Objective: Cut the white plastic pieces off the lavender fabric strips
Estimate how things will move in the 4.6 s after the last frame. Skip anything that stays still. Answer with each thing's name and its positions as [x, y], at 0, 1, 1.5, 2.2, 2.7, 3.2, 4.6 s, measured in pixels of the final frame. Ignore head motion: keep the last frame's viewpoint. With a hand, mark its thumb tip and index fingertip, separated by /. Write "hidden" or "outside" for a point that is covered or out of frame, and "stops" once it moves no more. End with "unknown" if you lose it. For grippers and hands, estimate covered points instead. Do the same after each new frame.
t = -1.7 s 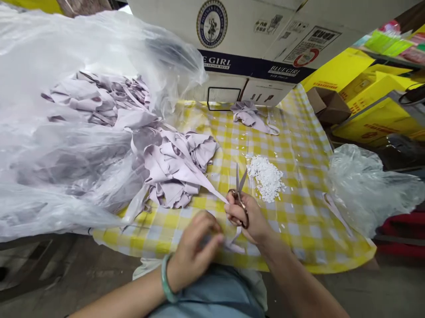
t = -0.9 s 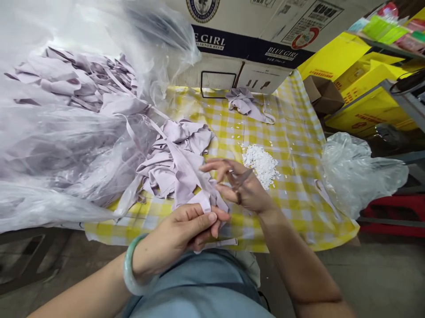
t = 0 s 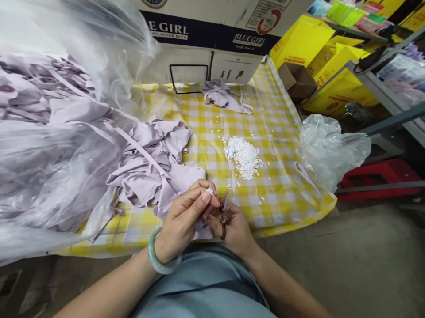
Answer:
metal scissors: [224, 210] [231, 204] [239, 202] [264, 194] [205, 168] [215, 173] [240, 197]
lavender fabric piece with straps: [186, 193] [198, 186] [200, 186] [210, 206] [196, 206] [201, 203] [204, 196]
left hand: [210, 193]/[219, 208] [223, 192]/[225, 212] [235, 191]/[238, 208] [200, 177]/[207, 177] [175, 171]/[170, 181] [196, 166]/[207, 177] [238, 187]/[242, 199]
right hand: [204, 217]/[209, 211] [215, 221]/[239, 219] [229, 210]/[247, 217] [252, 196]/[260, 200] [187, 175]/[193, 173] [194, 183]/[202, 183] [231, 211]/[251, 214]

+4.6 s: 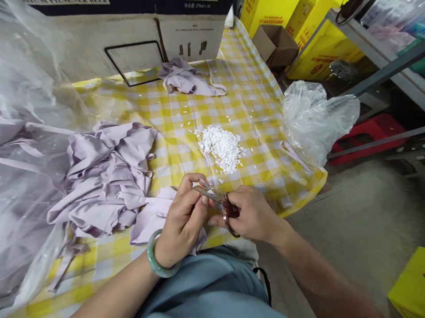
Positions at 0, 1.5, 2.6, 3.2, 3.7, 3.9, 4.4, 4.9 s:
metal scissors: [220, 200] [206, 14] [223, 192] [216, 182] [209, 164] [213, 176] [223, 169] [131, 182]
lavender fabric piece with straps: [163, 221] [181, 48] [187, 74] stops
lavender fabric piece with straps: hidden hidden [177, 184] [145, 199] [168, 204] [174, 200] [169, 238] [117, 251]
left hand: [207, 196]/[215, 209] [86, 81]/[97, 76] [151, 173]/[168, 153] [112, 128]/[117, 134] [53, 268]/[44, 286] [131, 246]/[138, 220] [138, 236]/[136, 255] [93, 237]/[124, 247]
right hand: [210, 220]/[234, 218] [191, 46]/[210, 37] [192, 210]/[209, 208] [184, 195]/[204, 189] [183, 181]/[201, 177] [183, 193]/[200, 189] [191, 189]/[197, 185] [101, 194]/[119, 187]

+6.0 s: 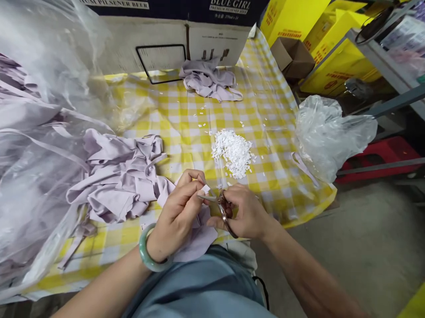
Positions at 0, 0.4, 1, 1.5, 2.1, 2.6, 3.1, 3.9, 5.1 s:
metal scissors: [218, 201] [220, 200] [235, 197] [253, 182] [213, 193] [257, 172] [270, 189] [224, 187] [219, 192]
lavender fabric piece with straps: [193, 228] [197, 224] [203, 215] [190, 221] [179, 234] [207, 210] [209, 222] [191, 228] [214, 216]
left hand: [202, 188]/[207, 209] [207, 191]/[215, 208] [229, 185]/[233, 201] [184, 154]/[200, 178] [157, 177]/[169, 175] [140, 177]/[147, 179] [204, 204]/[203, 208] [173, 178]/[185, 190] [207, 185]/[216, 194]
right hand: [203, 223]/[229, 216] [206, 218]/[231, 215] [233, 206]/[243, 213] [221, 189]/[220, 187] [183, 205]/[190, 184] [226, 177]/[228, 171] [232, 188]/[232, 180] [193, 200]/[198, 196] [203, 212]/[233, 207]

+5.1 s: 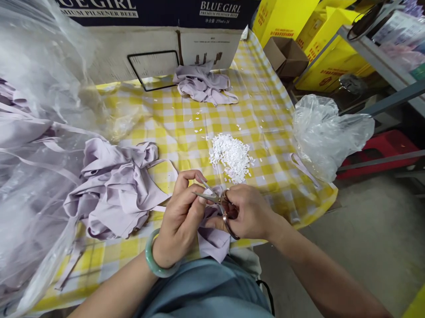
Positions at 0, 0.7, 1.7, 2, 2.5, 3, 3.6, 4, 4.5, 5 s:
metal scissors: [218, 201] [243, 185] outside [213, 79] [205, 187] [160, 278] [204, 165] [190, 214] [215, 210] [216, 210]
lavender fabric piece with straps: [212, 231] [214, 225] [211, 33] [207, 82] [202, 83] stops
lavender fabric piece with straps: [113, 199] [113, 199] [113, 199] [113, 199] [113, 199] [91, 226] [87, 234] [64, 245] [128, 213] [139, 209]
left hand: [205, 196]/[215, 205] [226, 177]/[232, 190] unknown
right hand: [203, 224]/[233, 215] [234, 194]/[251, 203] outside [199, 80]/[205, 91] [195, 194]/[198, 183] [167, 255]/[167, 258] [170, 189]/[191, 175] [167, 231]/[185, 217] [198, 236]/[222, 222] [201, 234]/[228, 225]

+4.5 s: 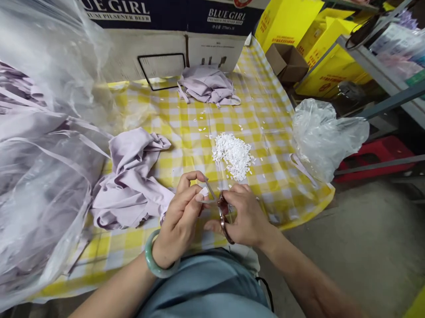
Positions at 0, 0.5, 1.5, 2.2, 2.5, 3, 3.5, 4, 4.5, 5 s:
metal scissors: [218, 203] [219, 203] [253, 200] [161, 179] [191, 176] [208, 175] [225, 176] [240, 209] [172, 178] [197, 188]
lavender fabric piece with straps: [143, 196] [153, 192] [168, 195] [166, 212] [143, 211] [141, 216] [104, 241] hidden [102, 300] hidden
left hand: [201, 191]/[208, 211] [209, 194]/[214, 213] [242, 211]/[248, 217] [155, 215]/[149, 206] [125, 214]/[119, 207] [146, 216]/[131, 206] [155, 213]/[134, 178] [174, 234]/[189, 231] [126, 240]/[138, 253] [135, 190]/[155, 204]
right hand: [201, 227]/[224, 214] [204, 224]/[230, 217] [228, 218]/[231, 205] [175, 185]/[170, 179] [181, 183]/[183, 176] [191, 186]/[197, 179] [187, 188]/[205, 180] [178, 240]/[208, 216] [138, 214]/[162, 191] [151, 221]/[176, 199]

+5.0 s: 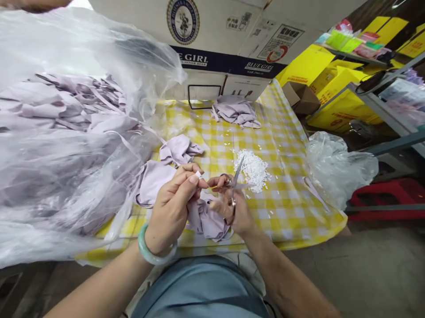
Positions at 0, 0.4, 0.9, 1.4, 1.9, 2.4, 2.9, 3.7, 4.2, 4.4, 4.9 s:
metal scissors: [233, 185] [237, 204] [243, 196] [246, 198] [251, 200] [222, 233] [265, 88] [237, 234] [245, 239] [224, 215] [219, 261]
lavender fabric piece with straps: [209, 217] [214, 216] [226, 212] [230, 213] [224, 210] [213, 214] [237, 93] [233, 109] stops
lavender fabric piece with straps: [179, 150] [179, 150] [179, 150] [179, 150] [179, 150] [179, 150] [179, 150] [204, 197] [206, 197] [201, 200] [192, 181]
left hand: [200, 177]/[209, 189] [217, 173]/[222, 185] [238, 183]/[241, 196] [240, 187]/[246, 197] [248, 187]/[253, 198] [199, 225]/[215, 205] [228, 136]/[234, 121] [185, 171]/[192, 160] [224, 219]/[217, 225] [213, 214]/[211, 218] [203, 209]/[206, 219]
right hand: [200, 203]/[214, 193] [217, 201]/[225, 197] [233, 206]/[252, 209] [235, 205]/[254, 211] [243, 202]/[259, 214] [229, 237]/[225, 218] [247, 100]/[261, 88] [239, 238]/[236, 231] [226, 241]/[234, 235] [226, 215]/[225, 210] [212, 269]/[216, 256]

